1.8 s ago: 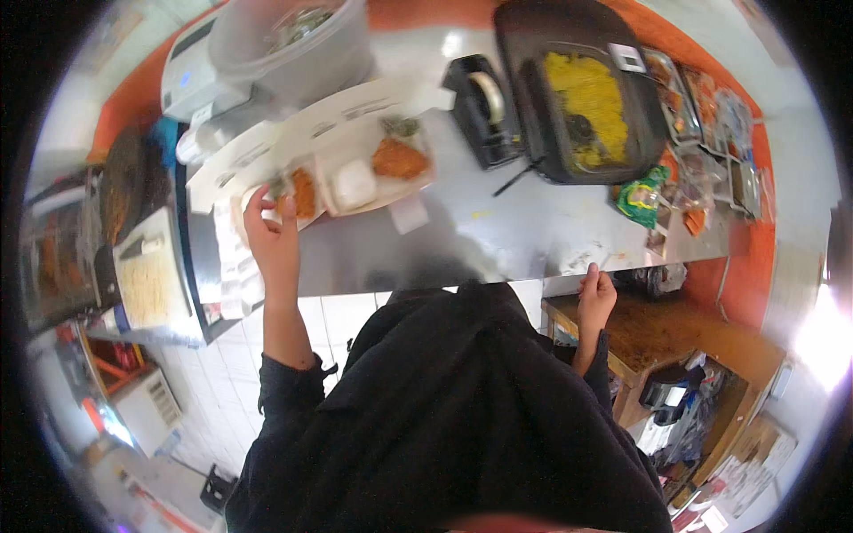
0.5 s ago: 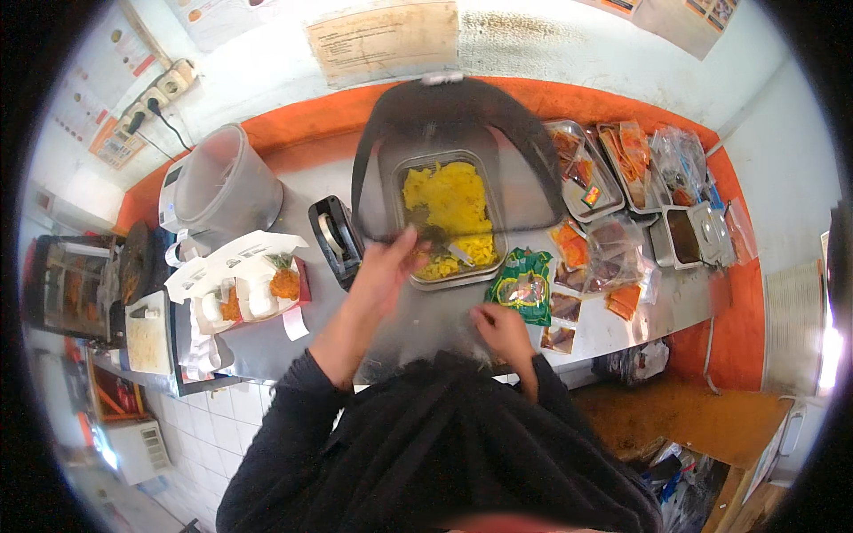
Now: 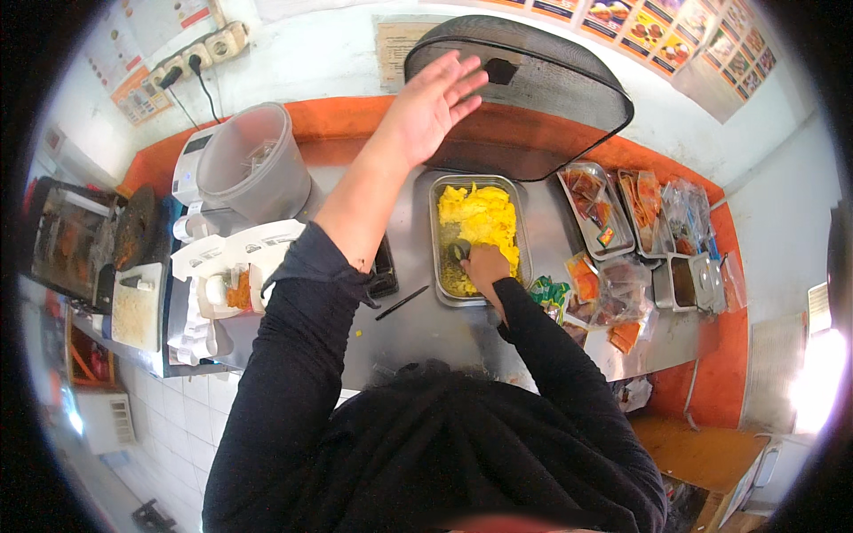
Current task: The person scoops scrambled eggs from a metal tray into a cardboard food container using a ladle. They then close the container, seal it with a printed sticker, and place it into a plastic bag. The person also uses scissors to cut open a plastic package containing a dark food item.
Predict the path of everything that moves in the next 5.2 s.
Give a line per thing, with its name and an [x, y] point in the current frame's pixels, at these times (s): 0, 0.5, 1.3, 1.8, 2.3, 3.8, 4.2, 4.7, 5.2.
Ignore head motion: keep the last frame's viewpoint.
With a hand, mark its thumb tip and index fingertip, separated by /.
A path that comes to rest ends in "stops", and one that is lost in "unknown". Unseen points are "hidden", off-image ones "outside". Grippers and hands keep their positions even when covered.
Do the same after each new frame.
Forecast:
black mesh food cover: [520, 100] [501, 102] stops
small metal ladle: [460, 251] [459, 231] [457, 253] [277, 280] [335, 263] [453, 255] [244, 288] [217, 292] [471, 232]
cardboard meal box: [273, 266] [273, 266] [273, 266] [274, 287] [272, 287] [286, 282] stops
cardboard meal box: [224, 286] [224, 286] [224, 286] [224, 286] [224, 286] [224, 286] [210, 298] [209, 294] [222, 291]
left hand: [448, 58]/[462, 57] [458, 296]/[462, 312] [410, 300]/[416, 316] [295, 308]/[304, 319] [301, 311]/[315, 318] [406, 300]/[408, 309] [232, 312]/[233, 322] [242, 313]/[240, 316] [261, 347]/[256, 339]
right hand: [463, 261]/[476, 257] [472, 250]/[473, 244] [483, 257]/[484, 263] [308, 292]/[311, 287] [369, 269]/[371, 272] [479, 259]/[478, 266] [266, 289]/[270, 289] [233, 303]/[234, 300] [464, 248]/[473, 247]

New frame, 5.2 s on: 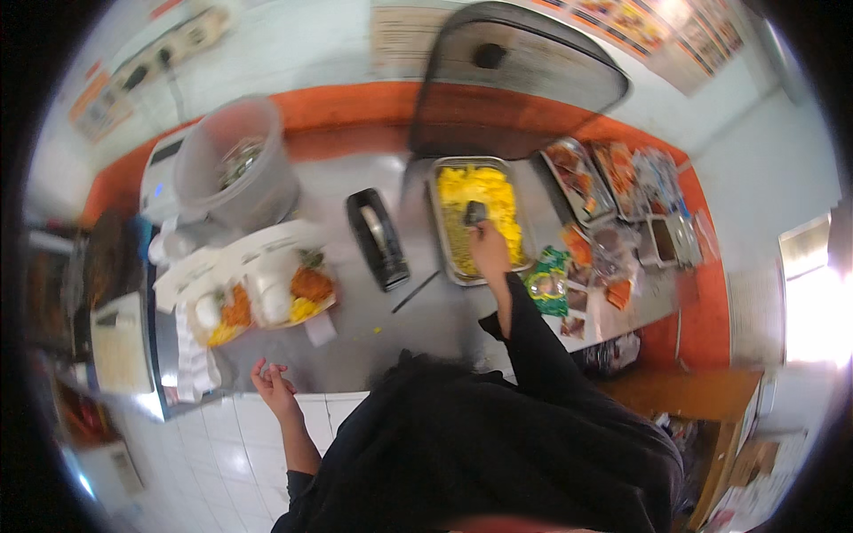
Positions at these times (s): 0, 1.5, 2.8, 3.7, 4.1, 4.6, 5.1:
small metal ladle: [476, 213] [461, 224] stops
black pen: [416, 292] [416, 292] [416, 292] [416, 292] [416, 292] [416, 292] [409, 311]
green and orange sauce sachet: hidden hidden [352, 258] [213, 306] stops
left hand: [271, 365]/[263, 357] [383, 371]/[368, 359] [336, 406]/[319, 395] [262, 374]/[257, 361] [265, 365]/[261, 349] [282, 355]/[277, 338] [328, 335]/[319, 318]
right hand: [469, 229]/[476, 228] [543, 267]/[537, 267] [335, 244]/[340, 224] [472, 353]/[499, 358] [484, 372]/[500, 375] [519, 389]/[521, 394] [429, 310]/[428, 301]

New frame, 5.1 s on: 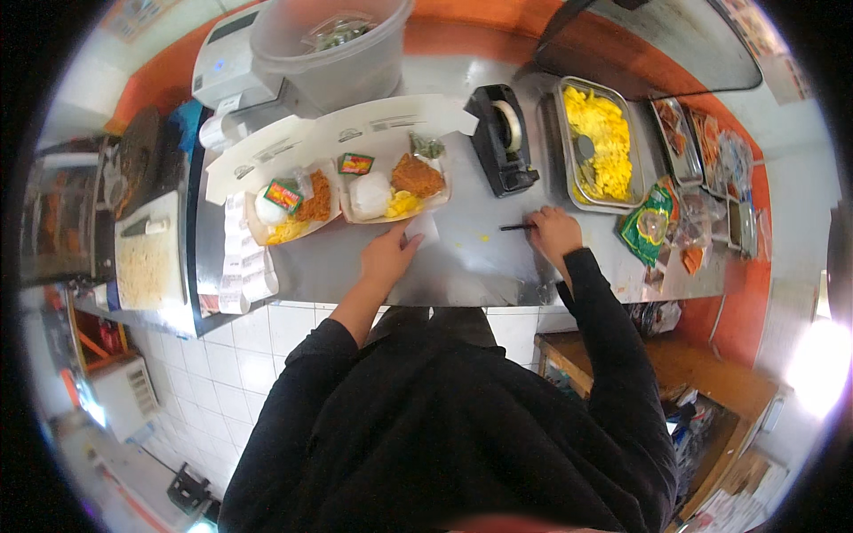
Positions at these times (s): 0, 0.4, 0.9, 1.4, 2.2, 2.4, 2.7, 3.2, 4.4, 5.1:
cardboard meal box: [392, 179] [392, 179] [392, 179] [392, 179] [405, 180] [417, 184] [422, 182] [428, 183] [437, 185] [433, 200]
black pen: [525, 227] [435, 246] [422, 254] [429, 265] [463, 240] stops
left hand: [421, 241]/[411, 220] [419, 248]/[403, 222] [421, 250]/[404, 225] [421, 249]/[403, 224] [375, 172]/[386, 143] [403, 203]/[396, 171] [412, 183]/[380, 160] [404, 175]/[366, 156] [407, 187]/[394, 169] [382, 189]/[388, 190]
right hand: [536, 229]/[535, 220] [433, 253]/[439, 244] [426, 259]/[429, 251] [433, 263]/[435, 257] [479, 145]/[475, 136] [478, 200]/[475, 187] [482, 196]/[484, 184] [481, 191]/[489, 190] [479, 184]/[481, 165] [469, 210]/[488, 163]

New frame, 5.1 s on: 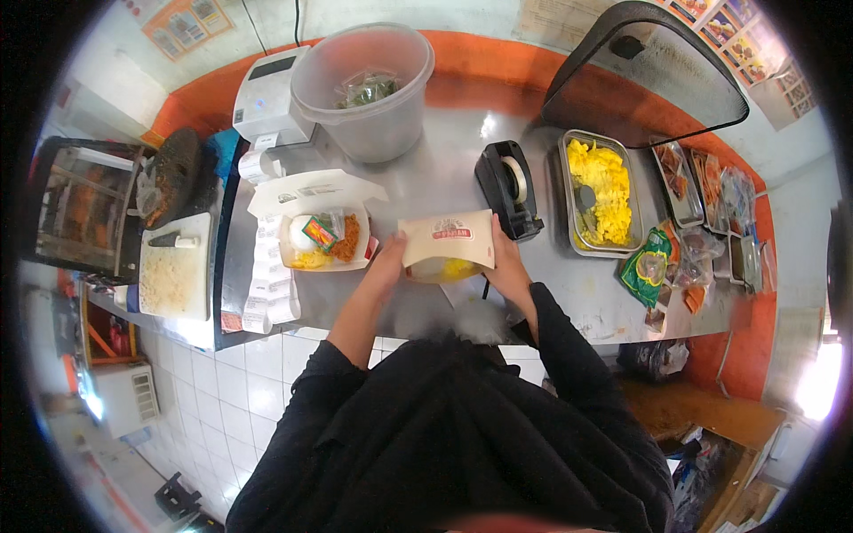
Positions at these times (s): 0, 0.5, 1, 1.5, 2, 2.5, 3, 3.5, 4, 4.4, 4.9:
cardboard meal box: [325, 237] [325, 237] [325, 237] [325, 237] [325, 237] [325, 237] [323, 238] [341, 240] [343, 256] [344, 260] [330, 254]
left hand: [403, 233]/[408, 234] [438, 273]/[452, 241] [436, 283]/[455, 265] [439, 270]/[451, 248] [444, 265]/[451, 240] [452, 267]/[445, 233] [349, 222]/[336, 192] [294, 251]/[295, 249] [298, 276]/[299, 274] [303, 285]/[303, 285] [263, 250]/[246, 233]
right hand: [479, 255]/[498, 213] [485, 279]/[471, 240] [474, 281]/[471, 250] [541, 242]/[538, 253] [548, 252]/[544, 259] [461, 260]/[459, 252] [447, 243]/[449, 229] [378, 261]/[380, 255] [378, 254]/[385, 254] [370, 249]/[383, 246] [351, 201]/[355, 174]

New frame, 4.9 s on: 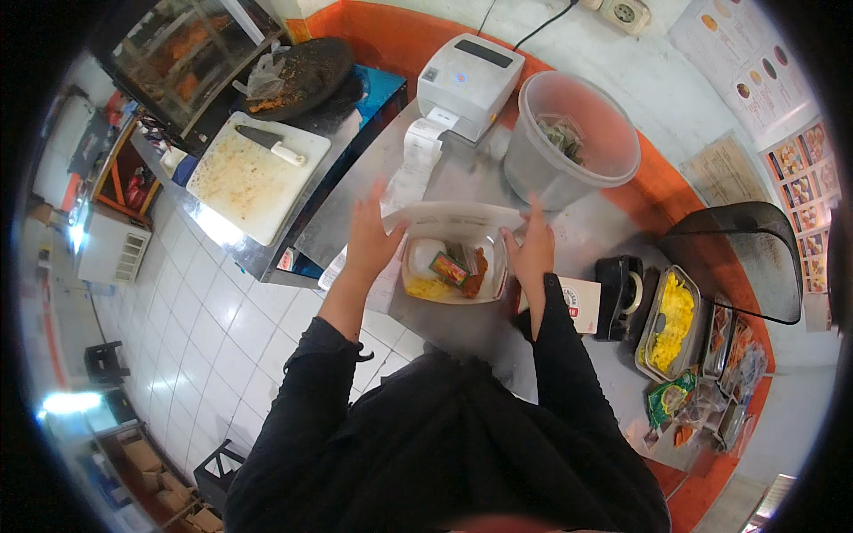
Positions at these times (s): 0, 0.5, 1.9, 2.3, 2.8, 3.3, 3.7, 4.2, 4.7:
cardboard meal box: [454, 263] [455, 274] [449, 280] [447, 276] [451, 275] [455, 270] [454, 274] stops
long strip of printed labels: [407, 180] [407, 180] [407, 180] [407, 180] [407, 180] [407, 180] [407, 180] [407, 180] [398, 200]
left hand: [399, 222]/[390, 194] [420, 265]/[410, 253] [422, 312]/[446, 288] [422, 302]/[445, 286] [430, 309]/[447, 288] [435, 303]/[448, 281] [438, 304]/[444, 276] [438, 310]/[443, 275] [410, 136]/[386, 126]
right hand: [511, 231]/[528, 211] [485, 282]/[490, 265] [474, 319]/[466, 286] [459, 315]/[480, 277] [627, 316]/[625, 324] [614, 347]/[608, 352] [479, 301]/[479, 289] [462, 311]/[460, 286] [482, 231]/[487, 220]

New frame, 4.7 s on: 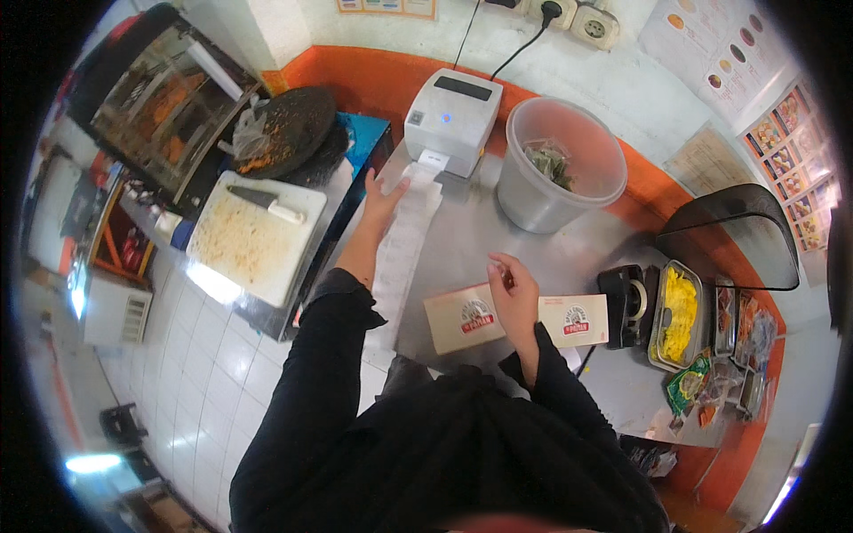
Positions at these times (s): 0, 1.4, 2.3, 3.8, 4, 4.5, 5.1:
white printed sticker: hidden [443, 242] [477, 347] [473, 333] hidden hidden hidden
long strip of printed labels: [403, 247] [387, 255] [387, 255] [387, 255] [387, 255] [405, 250] [399, 249]
left hand: [405, 181]/[379, 172] [438, 248]/[443, 257] [466, 352]/[451, 335] [470, 344]/[474, 300] [462, 347]/[471, 300] [425, 183]/[411, 173] [422, 189]/[423, 183]
right hand: [491, 269]/[494, 258] [440, 272]/[446, 261] [489, 346]/[507, 324] [494, 340]/[480, 311] [492, 342]/[480, 310] [446, 204]/[447, 198] [429, 176]/[433, 177]

